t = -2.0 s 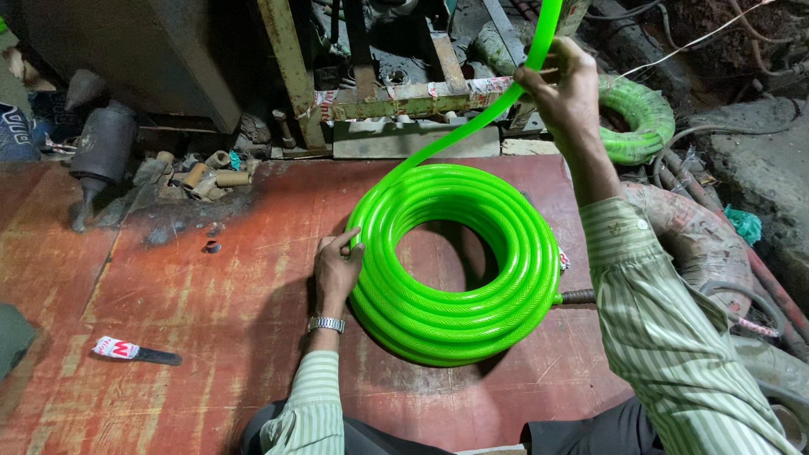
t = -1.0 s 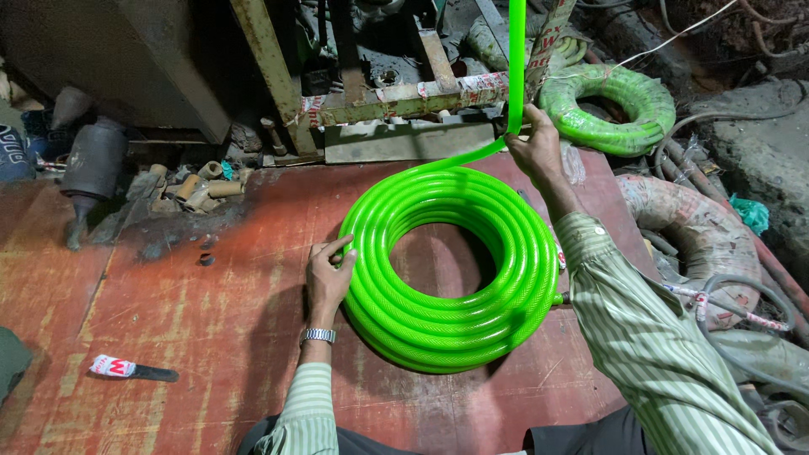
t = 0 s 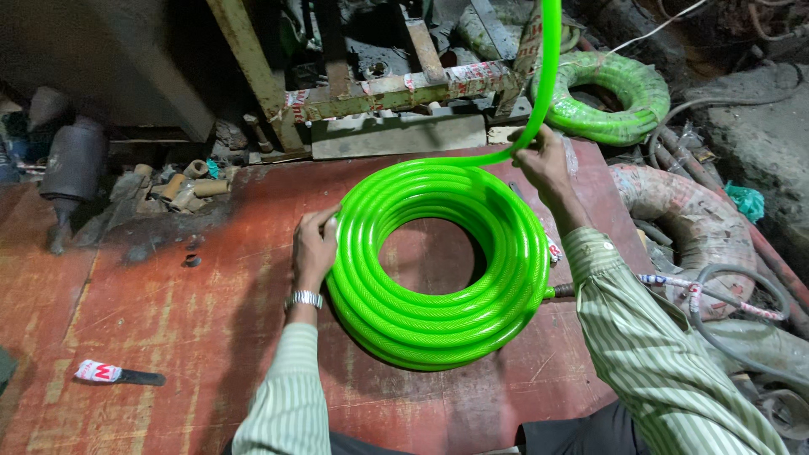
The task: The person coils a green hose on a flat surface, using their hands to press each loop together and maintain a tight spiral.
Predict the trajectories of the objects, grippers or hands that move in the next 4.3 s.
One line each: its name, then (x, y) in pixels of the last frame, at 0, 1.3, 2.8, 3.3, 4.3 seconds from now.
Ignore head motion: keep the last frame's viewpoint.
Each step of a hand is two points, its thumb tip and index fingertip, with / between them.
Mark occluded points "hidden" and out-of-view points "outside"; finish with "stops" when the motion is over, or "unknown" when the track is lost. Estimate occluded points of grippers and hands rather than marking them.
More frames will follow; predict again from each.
left hand: (333, 221)/(341, 206) (343, 210)/(355, 198) (348, 264)/(341, 242) (366, 291)/(349, 263) (377, 300)/(356, 272)
right hand: (512, 147)/(521, 131) (557, 169)/(566, 147) (552, 234)/(559, 212) (549, 250)/(560, 227) (556, 261)/(553, 225)

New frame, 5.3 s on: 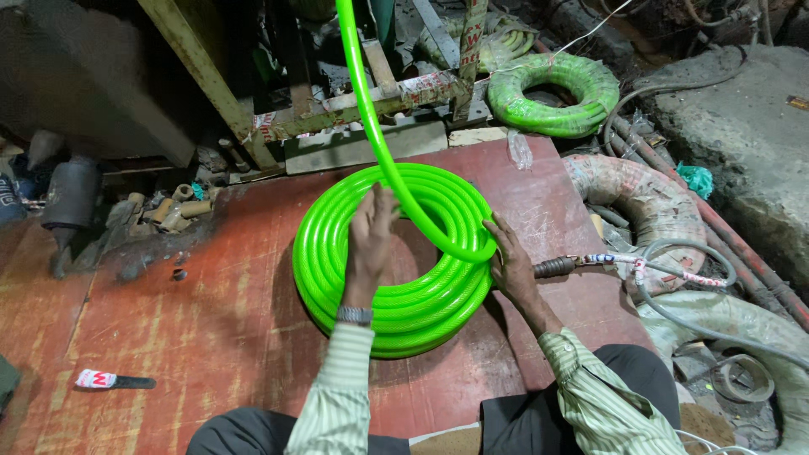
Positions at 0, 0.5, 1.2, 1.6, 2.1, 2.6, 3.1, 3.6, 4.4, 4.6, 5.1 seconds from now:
left hand: (393, 187)/(392, 184) (372, 209)/(372, 205) (388, 263)/(387, 250) (389, 276)/(388, 264) (382, 292)/(382, 281) (372, 313)/(374, 301) (372, 334)/(374, 324) (368, 337)/(355, 339) (316, 238)/(302, 222) (299, 248)/(289, 231) (295, 260)/(286, 251)
right hand: (493, 252)/(481, 221) (496, 250)/(480, 221) (491, 240)/(502, 221) (493, 240)/(501, 222) (490, 244)/(497, 225) (488, 248)/(496, 228) (486, 248)/(494, 227) (486, 248)/(494, 226) (444, 300)/(447, 288) (419, 337)/(420, 321) (423, 343)/(417, 332)

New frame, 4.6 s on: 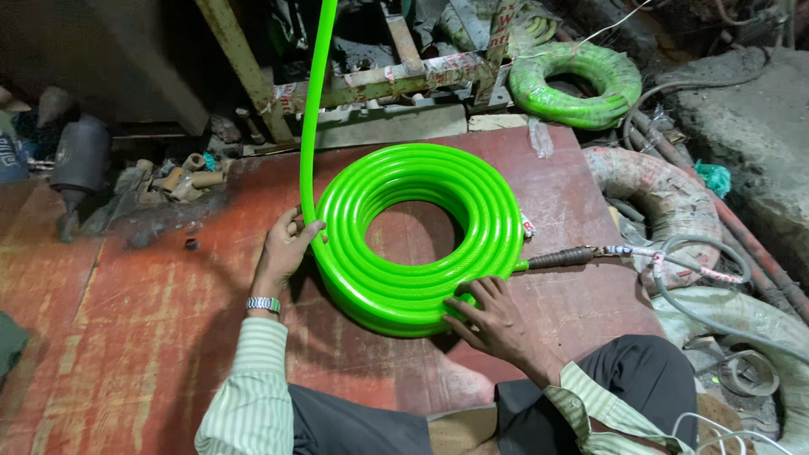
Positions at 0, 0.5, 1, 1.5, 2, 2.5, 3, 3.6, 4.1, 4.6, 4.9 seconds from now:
bright green hose coil: (417, 239) (414, 240) (414, 241) (413, 240) (413, 238) (414, 237) (403, 235) (401, 235) (409, 236) (410, 237) (414, 241)
left hand: (321, 223)/(310, 206) (315, 235)/(305, 226) (314, 243)/(301, 235) (313, 241)/(300, 231) (317, 225)/(302, 208) (317, 226)/(313, 195) (312, 224)/(304, 197) (309, 225)/(309, 203) (307, 221)/(313, 206) (306, 222)/(312, 201) (309, 225)/(315, 199)
right hand: (445, 317)/(446, 302) (448, 323)/(442, 312) (439, 328)/(433, 312) (408, 328)/(397, 321) (376, 311)/(385, 306) (336, 149)/(346, 156) outside outside (455, 53)/(460, 31) (484, 83)/(481, 59) (483, 96)/(490, 68)

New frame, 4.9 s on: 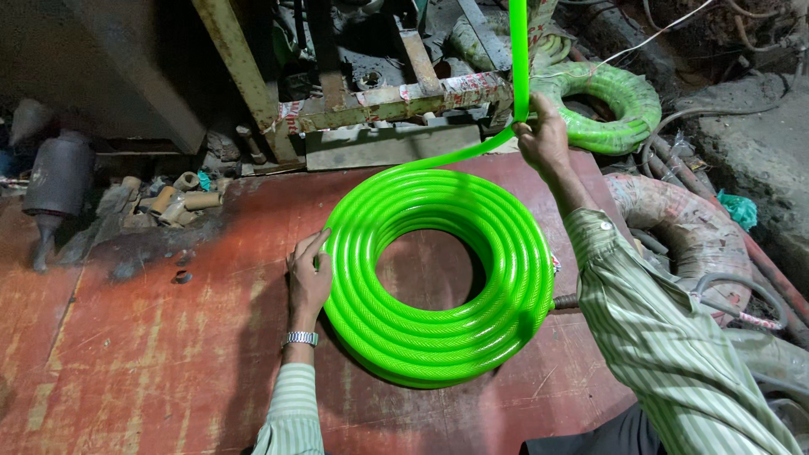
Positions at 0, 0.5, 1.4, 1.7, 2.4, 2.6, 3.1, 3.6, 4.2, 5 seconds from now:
bright green hose coil: (437, 277) (438, 277) (433, 278) (432, 277) (431, 275) (432, 273) (422, 270) (424, 267) (435, 266) (434, 264)
left hand: (322, 256)/(329, 228) (323, 257)/(329, 232) (339, 213)/(348, 198) (335, 210)/(344, 196) (333, 217)/(336, 203) (313, 209)/(326, 206) (383, 168)/(380, 166) (382, 171)/(383, 166) (350, 196)/(344, 197) (331, 226)/(327, 223)
right hand: (515, 124)/(525, 94) (529, 144)/(532, 126) (533, 178)/(534, 162) (532, 190)/(533, 173) (528, 205)/(535, 188) (525, 206)/(533, 189) (527, 209)/(529, 193) (531, 211)/(527, 193) (536, 214)/(533, 192) (526, 233)/(532, 197)

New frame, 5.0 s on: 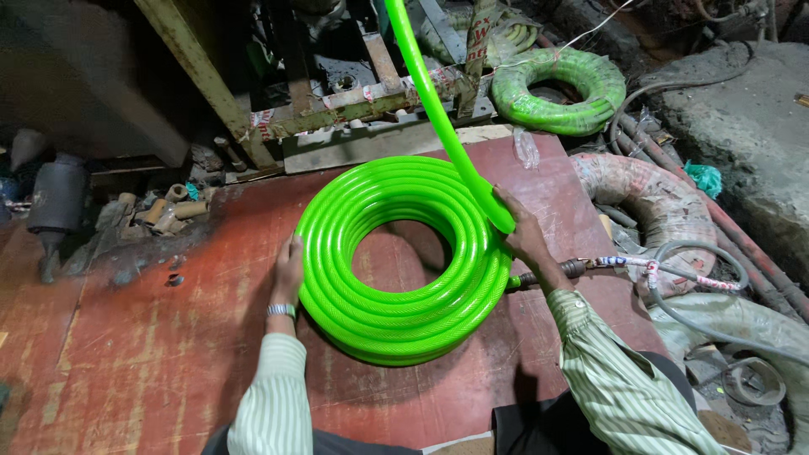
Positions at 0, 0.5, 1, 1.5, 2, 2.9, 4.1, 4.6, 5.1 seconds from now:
ribbed air nozzle on grey tube: (566, 269) (566, 269) (566, 269) (566, 269) (566, 269) (566, 269) (576, 268) (543, 301) (581, 281)
left hand: (302, 230)/(301, 227) (297, 261)/(289, 260) (299, 278)/(288, 276) (429, 262)/(424, 246) (402, 267)/(395, 251) (488, 139)/(489, 142) (484, 281)/(466, 274) stops
right hand: (489, 223)/(492, 188) (483, 226)/(499, 194) (487, 237)/(500, 202) (471, 265)/(473, 241) (467, 265)/(469, 249) (460, 227)/(470, 220) (514, 291)/(505, 262) (514, 297)/(519, 289) (581, 289)/(579, 282)

